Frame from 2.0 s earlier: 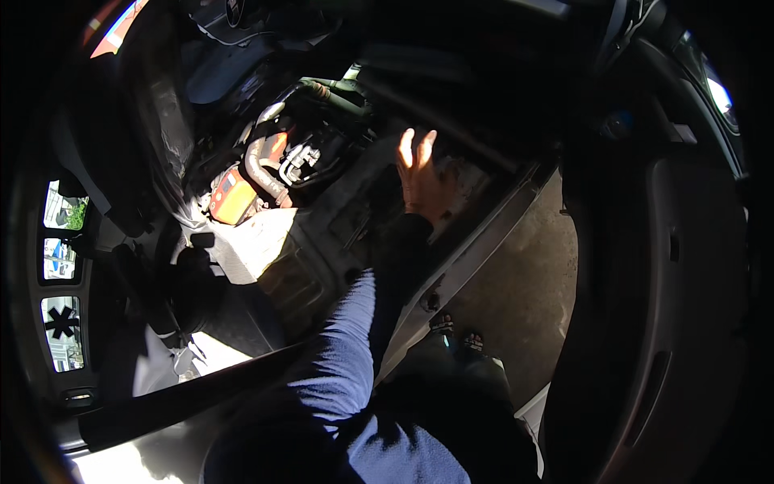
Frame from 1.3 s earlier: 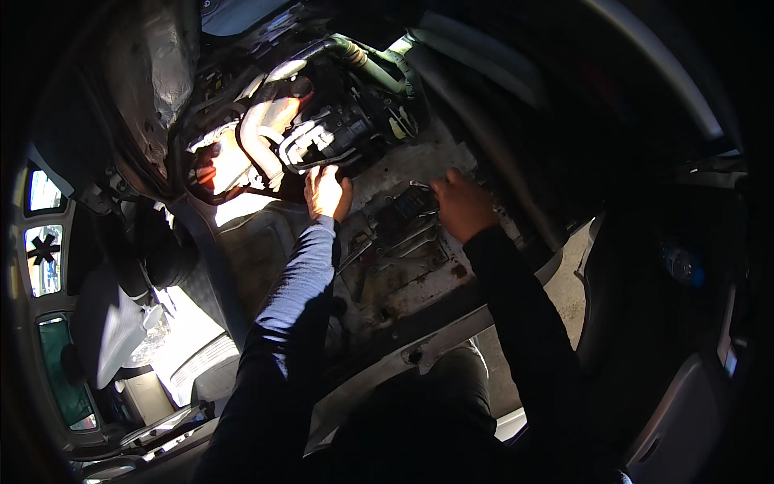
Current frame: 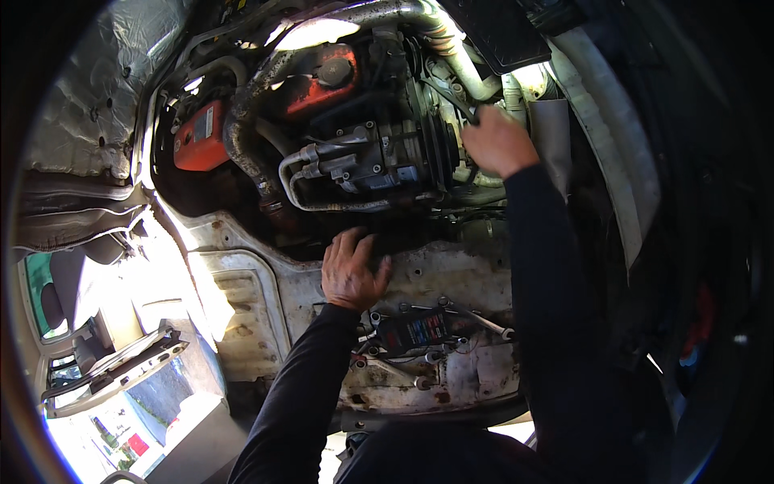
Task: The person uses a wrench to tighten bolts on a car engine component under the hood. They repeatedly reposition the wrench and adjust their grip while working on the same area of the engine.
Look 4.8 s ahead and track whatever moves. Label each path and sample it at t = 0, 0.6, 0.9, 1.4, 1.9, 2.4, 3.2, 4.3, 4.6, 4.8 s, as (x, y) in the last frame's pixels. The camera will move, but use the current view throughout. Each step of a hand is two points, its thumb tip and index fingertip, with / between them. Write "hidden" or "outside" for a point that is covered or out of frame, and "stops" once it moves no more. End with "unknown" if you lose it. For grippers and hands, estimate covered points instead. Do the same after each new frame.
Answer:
silver combination wrench: (455, 100) (461, 85) (467, 99) (479, 128) (468, 114) (466, 113) (463, 111) (473, 280) (429, 182) (431, 177)
left hand: (386, 260)/(374, 236) (381, 264)/(373, 241) (379, 264)/(371, 241) (380, 259)/(369, 238) (377, 266)/(366, 244) (386, 267)/(376, 247) (384, 261)/(374, 241) (391, 217)/(377, 211) (394, 187)/(391, 190) (396, 189)/(396, 195)
right hand: (465, 122)/(479, 117) (461, 94)/(463, 98) (460, 99)/(459, 108) (475, 135)/(471, 117) (465, 124)/(470, 115) (471, 121)/(471, 126) (460, 117)/(458, 117) (474, 290)/(476, 274) (445, 194)/(443, 181) (449, 188)/(451, 181)

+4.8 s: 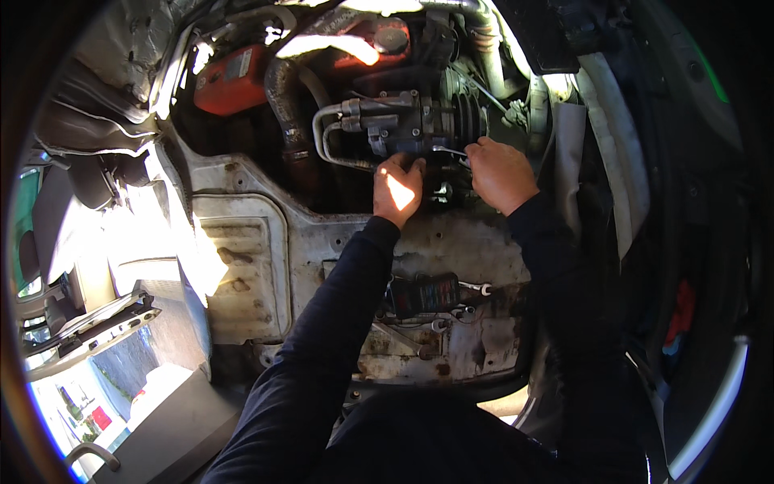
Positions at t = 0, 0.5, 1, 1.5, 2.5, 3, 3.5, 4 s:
silver combination wrench: (457, 152) (481, 224) (470, 263) (471, 265) (482, 275) stops
black battery tester with wires: (424, 294) (424, 294) (431, 293) (426, 330) stops
L-shaped socket wrench: hidden hidden (465, 278) (445, 271) (465, 134) (468, 134) (475, 139) (476, 142)
left hand: (417, 161)/(415, 167) (420, 172)/(414, 161) (409, 313)/(413, 270) (416, 313)/(412, 280) (479, 211)/(469, 202) (449, 153)/(451, 162) (436, 136)/(456, 138) (435, 142)/(450, 144)
right hand: (470, 165)/(472, 160) (492, 239)/(488, 224) (481, 282)/(482, 273) (479, 283)/(478, 277) (492, 135)/(494, 128) (496, 133)/(501, 126) (543, 124)/(512, 122) (540, 92)/(518, 117)

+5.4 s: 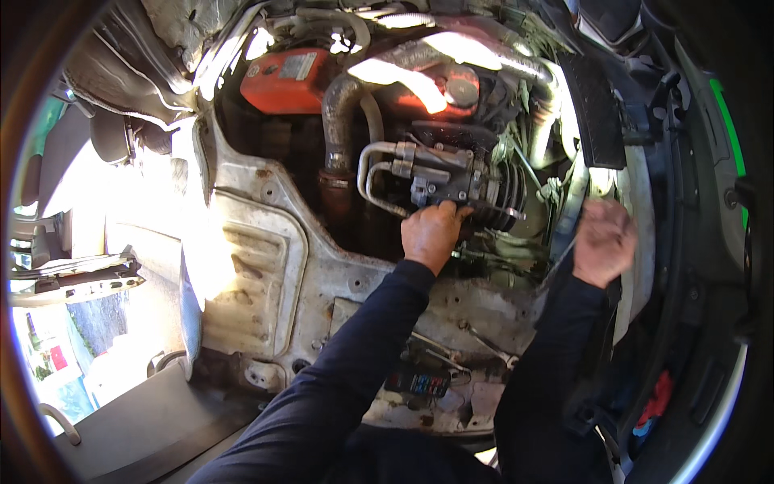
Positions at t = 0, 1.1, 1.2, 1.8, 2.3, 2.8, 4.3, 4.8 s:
L-shaped socket wrench: (495, 208) hidden hidden (478, 207) (484, 207) hidden (498, 211) (504, 214)
left hand: (467, 207)/(446, 218) (440, 216)/(436, 214) (433, 203)/(429, 201) (457, 206)/(435, 213) (461, 207)/(440, 215) (444, 208)/(431, 214) (459, 210)/(437, 216) (462, 212)/(439, 217)
right hand: (626, 211)/(605, 204) (451, 164)/(438, 187) (439, 164)/(430, 181) (526, 192)/(496, 216) (574, 181)/(552, 173) (394, 171)/(401, 182) (558, 199)/(523, 209) (578, 200)/(548, 219)

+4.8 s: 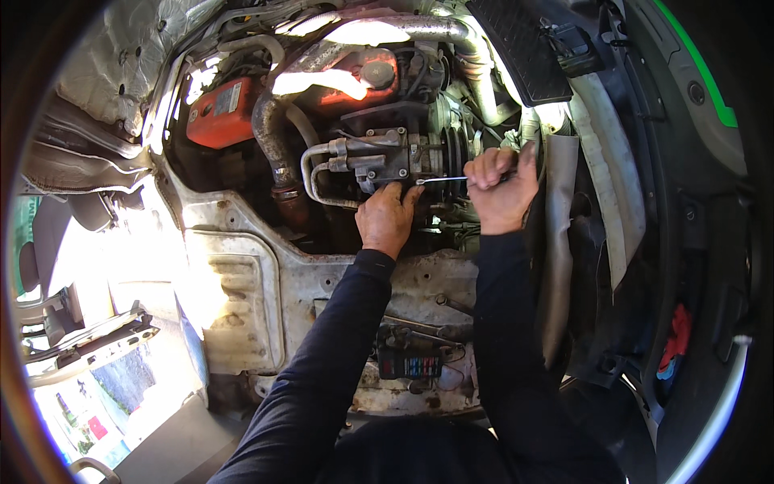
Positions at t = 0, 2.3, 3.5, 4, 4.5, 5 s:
L-shaped socket wrench: (456, 179) (455, 182) (450, 237) (478, 261) (474, 253) (477, 251)
left hand: (418, 189)/(397, 199) (408, 189)/(394, 196) (388, 185)/(402, 187) (390, 163)/(399, 160) (382, 149)/(391, 153) (389, 151)/(398, 157)
right hand: (526, 144)/(499, 172) (470, 171)/(457, 179) (449, 241)/(459, 231) (459, 274)/(466, 267) (456, 264)/(463, 261) (458, 261)/(463, 259)

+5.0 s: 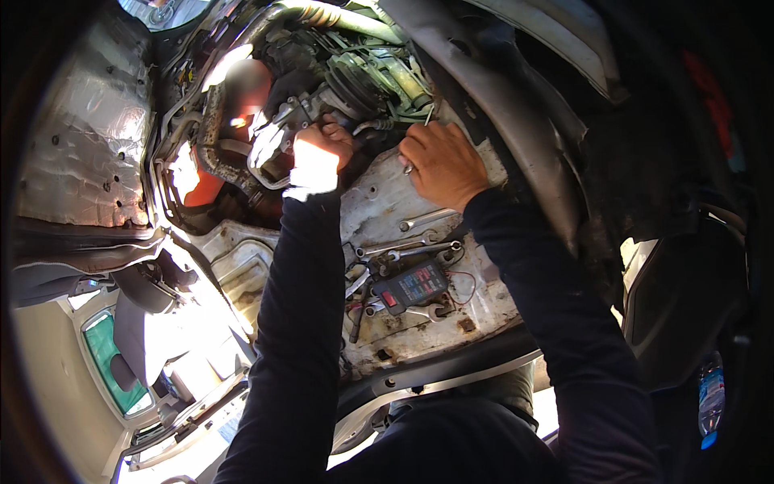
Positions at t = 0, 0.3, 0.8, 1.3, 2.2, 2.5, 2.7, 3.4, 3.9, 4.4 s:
L-shaped socket wrench: (418, 142) (427, 139) (436, 137) (434, 140) stops
left hand: (317, 120)/(321, 119) (324, 118)/(328, 115) (334, 118)/(334, 112) (338, 118)/(339, 118) (331, 135)/(339, 122) (332, 130)/(336, 118) (331, 130)/(335, 122) (331, 132)/(340, 122) (332, 138)/(340, 127) (330, 132)/(338, 127)
right hand: (408, 162)/(408, 157) (416, 160)/(416, 153) (430, 161)/(422, 149) (430, 173)/(420, 154) (427, 177)/(416, 160) (427, 174)/(418, 159) (424, 171)/(418, 159) (425, 173)/(419, 161) (427, 176)/(417, 161) (422, 170)/(419, 159)

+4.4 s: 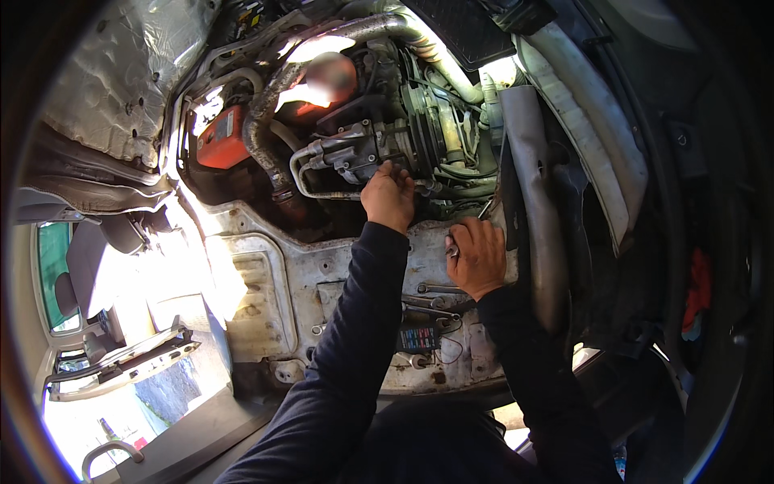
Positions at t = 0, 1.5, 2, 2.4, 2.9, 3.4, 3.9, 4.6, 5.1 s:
L-shaped socket wrench: (470, 226) (419, 207) (357, 165) (336, 142) (335, 154) (308, 166) hidden hidden hidden
left hand: (379, 163)/(388, 162) (388, 277)/(379, 266) (352, 177)/(313, 143) (364, 177)/(325, 140) (358, 167)/(328, 137) (361, 171)/(322, 143) (335, 168)/(323, 143) (350, 164)/(324, 140) (349, 165)/(320, 141)
right hand: (451, 243)/(454, 234) (422, 198)/(415, 202) (341, 166)/(348, 169) (337, 136)/(347, 145) (330, 163)/(342, 162) (304, 132)/(309, 128) (282, 183)/(298, 178) (274, 172)/(290, 169) (270, 196)/(277, 178)

